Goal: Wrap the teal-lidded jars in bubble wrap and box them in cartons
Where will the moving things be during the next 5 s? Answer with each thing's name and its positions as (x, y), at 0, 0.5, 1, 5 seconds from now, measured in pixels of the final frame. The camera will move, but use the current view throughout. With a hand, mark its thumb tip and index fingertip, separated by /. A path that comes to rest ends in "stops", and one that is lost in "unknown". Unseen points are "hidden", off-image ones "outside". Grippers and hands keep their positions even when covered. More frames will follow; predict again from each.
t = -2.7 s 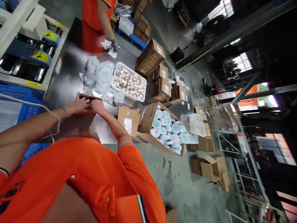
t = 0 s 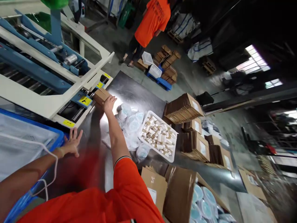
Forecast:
small brown carton: (155, 188) (155, 188) (146, 192) (109, 159)
left hand: (75, 157)/(82, 130) (76, 156)/(79, 129) (97, 157)/(102, 139) (105, 164)/(111, 158)
right hand: (102, 103)/(109, 96) (101, 116)/(109, 107) (129, 189)/(137, 182) unknown

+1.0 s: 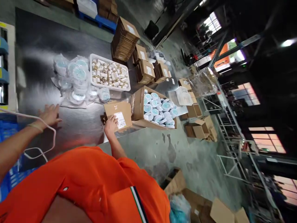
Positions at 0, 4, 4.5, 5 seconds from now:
small brown carton: (118, 116) (75, 112) (77, 111) (74, 112)
small white and gold bottle: hidden hidden (107, 75) (95, 93)
left hand: (66, 119)/(60, 105) (76, 118)/(80, 113) (80, 120)/(82, 118) (76, 118)/(76, 117)

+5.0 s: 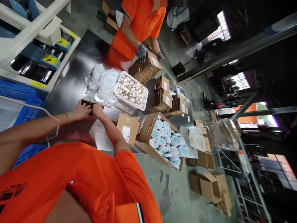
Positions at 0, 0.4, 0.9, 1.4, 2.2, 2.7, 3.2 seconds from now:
small white and gold bottle: (114, 99) (100, 109) hidden hidden hidden hidden hidden
left hand: (89, 114)/(89, 113) (93, 114)/(95, 107) (88, 108)/(87, 103) (90, 110)/(92, 103) (61, 120)/(64, 99) (61, 118)/(61, 98) (73, 111)/(77, 98)
right hand: (90, 112)/(92, 110) (102, 110)/(100, 108) (95, 117)/(95, 116) (99, 113)/(98, 106) unknown

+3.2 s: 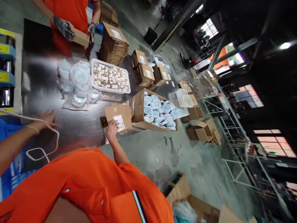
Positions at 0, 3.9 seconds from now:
small brown carton: (118, 118) (77, 112)
left hand: (60, 124)/(57, 110) (76, 120)/(71, 106)
right hand: (109, 127)/(114, 120) (73, 121)/(72, 110)

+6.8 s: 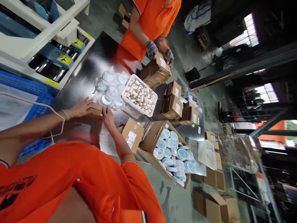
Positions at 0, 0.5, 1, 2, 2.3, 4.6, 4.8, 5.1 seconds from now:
small brown carton: (96, 110) (81, 88) (70, 52) hidden hidden hidden hidden hidden
small brown carton: (132, 135) (132, 135) (132, 135) (124, 128) (83, 113) (90, 113) stops
left hand: (92, 109)/(93, 104) (68, 105)/(61, 91) (68, 120)/(71, 100) (91, 114)/(99, 105) (77, 108)/(75, 106) (83, 120)/(91, 107) (82, 119)/(90, 106) (88, 119)/(90, 104)
right hand: (100, 117)/(102, 108) (85, 95)/(91, 87) (77, 58)/(79, 49) (111, 132)/(114, 125) (97, 110)/(97, 111) (111, 95)/(114, 88) (112, 98)/(114, 90) (113, 98)/(119, 90)

